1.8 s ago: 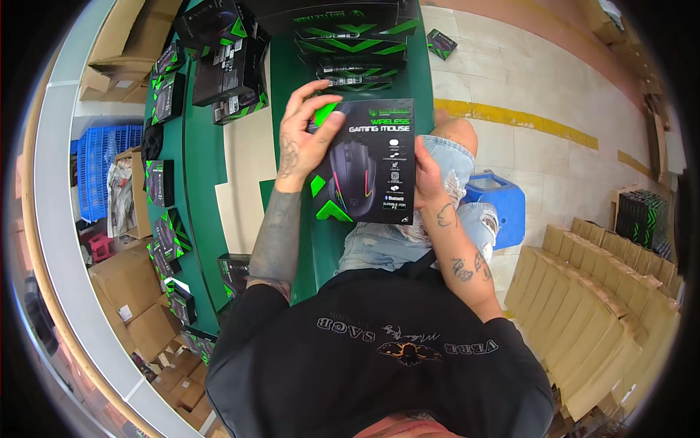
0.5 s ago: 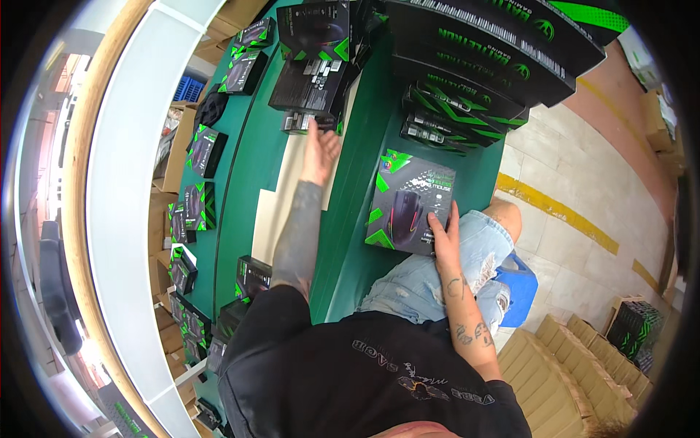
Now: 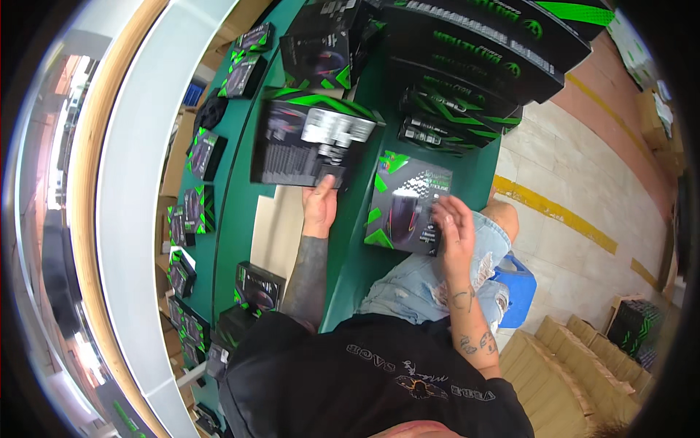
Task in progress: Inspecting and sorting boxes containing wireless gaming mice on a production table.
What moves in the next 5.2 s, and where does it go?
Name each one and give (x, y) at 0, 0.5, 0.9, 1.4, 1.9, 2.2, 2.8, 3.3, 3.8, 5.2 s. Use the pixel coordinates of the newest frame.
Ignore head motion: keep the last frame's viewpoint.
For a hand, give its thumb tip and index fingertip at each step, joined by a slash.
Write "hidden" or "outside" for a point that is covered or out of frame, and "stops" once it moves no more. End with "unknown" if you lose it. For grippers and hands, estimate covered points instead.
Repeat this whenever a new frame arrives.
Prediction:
black and green gaming mouse box: (314, 140) (439, 253) (454, 270) (473, 292) (472, 268) (407, 210) (406, 220) (406, 220) hidden hidden
black and green gaming mouse box: (318, 57) (318, 57) (318, 57) (318, 57) (318, 57) (318, 57) (316, 84) (356, 150) (438, 222) (396, 203)
left hand: (329, 170)/(327, 156) (403, 203)/(423, 173) (422, 210)/(434, 194) (460, 222)/(455, 217) (397, 162)/(435, 170) (302, 130)/(308, 131) (306, 103)/(302, 99) (301, 117)/(311, 109) (331, 153)/(374, 136) (334, 120)/(320, 98)
right hand: (454, 216)/(452, 198) (486, 247)/(475, 219) (468, 262)/(501, 220) (538, 275)/(529, 255) (477, 243)/(502, 203) (426, 197)/(457, 165) (453, 213)/(481, 192) (483, 209)/(450, 183) (476, 227)/(439, 215) (411, 244)/(436, 202)

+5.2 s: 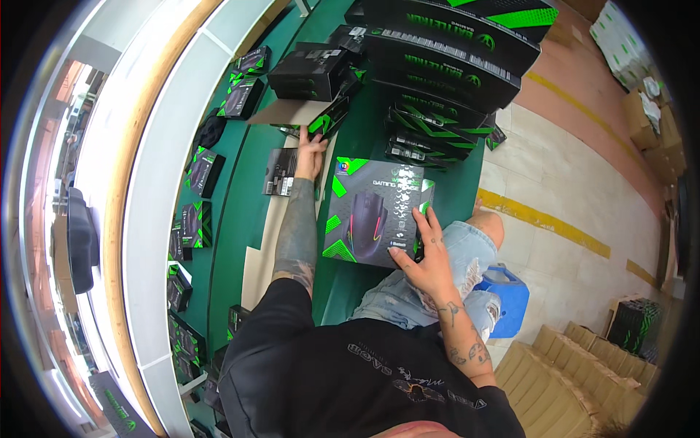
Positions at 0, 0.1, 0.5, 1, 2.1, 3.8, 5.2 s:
black and green gaming mouse box: (320, 118) (323, 118) (290, 152) (394, 231) (383, 222) hidden hidden
black and green gaming mouse box: hidden hidden hidden hidden hidden (297, 394) (333, 349)
left hand: (321, 140)/(307, 119) (327, 127)/(307, 113) (275, 179)/(277, 171) (332, 195)/(357, 189) (346, 159)/(332, 133) (304, 352)/(299, 353) (327, 354)/(323, 351)
right hand: (395, 252)/(417, 211) (398, 251)/(420, 212) (420, 245)/(440, 217) (439, 235)/(423, 205) (410, 224)/(443, 184) (350, 280)/(353, 266) (357, 262)/(361, 258)

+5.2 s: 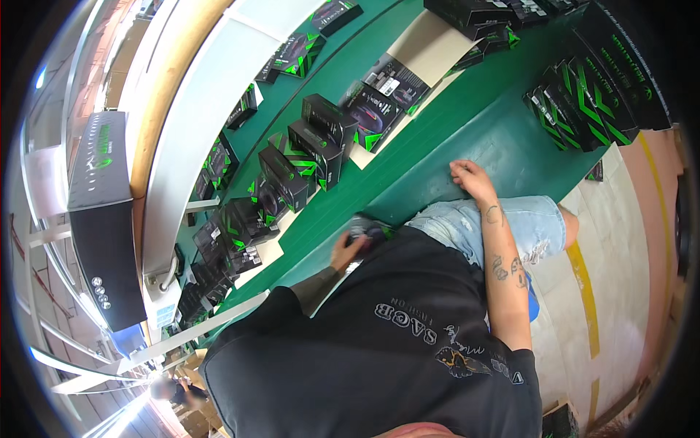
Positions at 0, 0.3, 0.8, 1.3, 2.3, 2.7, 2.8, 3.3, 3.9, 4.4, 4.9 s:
black and green gaming mouse box: (367, 232) (365, 241) (240, 225) hidden hidden hidden hidden hidden hidden hidden hidden
black and green gaming mouse box: (396, 83) (396, 83) (396, 83) (393, 92) (382, 101) (410, 81) (444, 59) (485, 55) (524, 199) (534, 201) (522, 184)
left hand: (359, 234)/(354, 230) (363, 232)/(357, 219) (216, 207)/(212, 211) (381, 100)/(350, 84) (384, 82)/(367, 80) (427, 80)/(413, 73) (458, 58)/(443, 50) (473, 47)/(470, 45) (497, 157)/(521, 178) (561, 135)/(563, 161) (543, 126)/(543, 114)
right hand: (454, 164)/(455, 165) (459, 159)/(458, 161) (459, 159)/(457, 160) (457, 163)/(456, 165) (486, 148)/(484, 146) (492, 163)/(492, 165) (492, 165)/(493, 167) (496, 161)/(500, 165) (555, 231)/(539, 200) (556, 235)/(540, 206) (561, 214)/(536, 183)

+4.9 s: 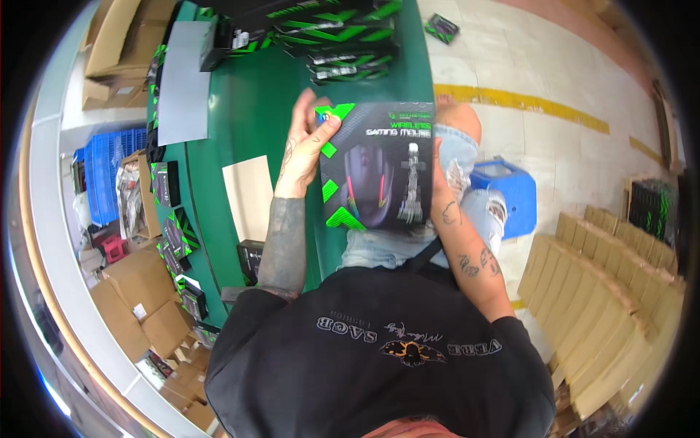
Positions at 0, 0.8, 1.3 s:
black and green gaming mouse box: (376, 165) (348, 132) (353, 132)
black and green gaming mouse box: (235, 42) (235, 42) (228, 58)
left hand: (325, 117)/(321, 99) (236, 72)/(223, 88) (226, 76)/(235, 72)
right hand: (433, 136)/(390, 142) (366, 166)/(369, 121) (370, 162)/(375, 119)

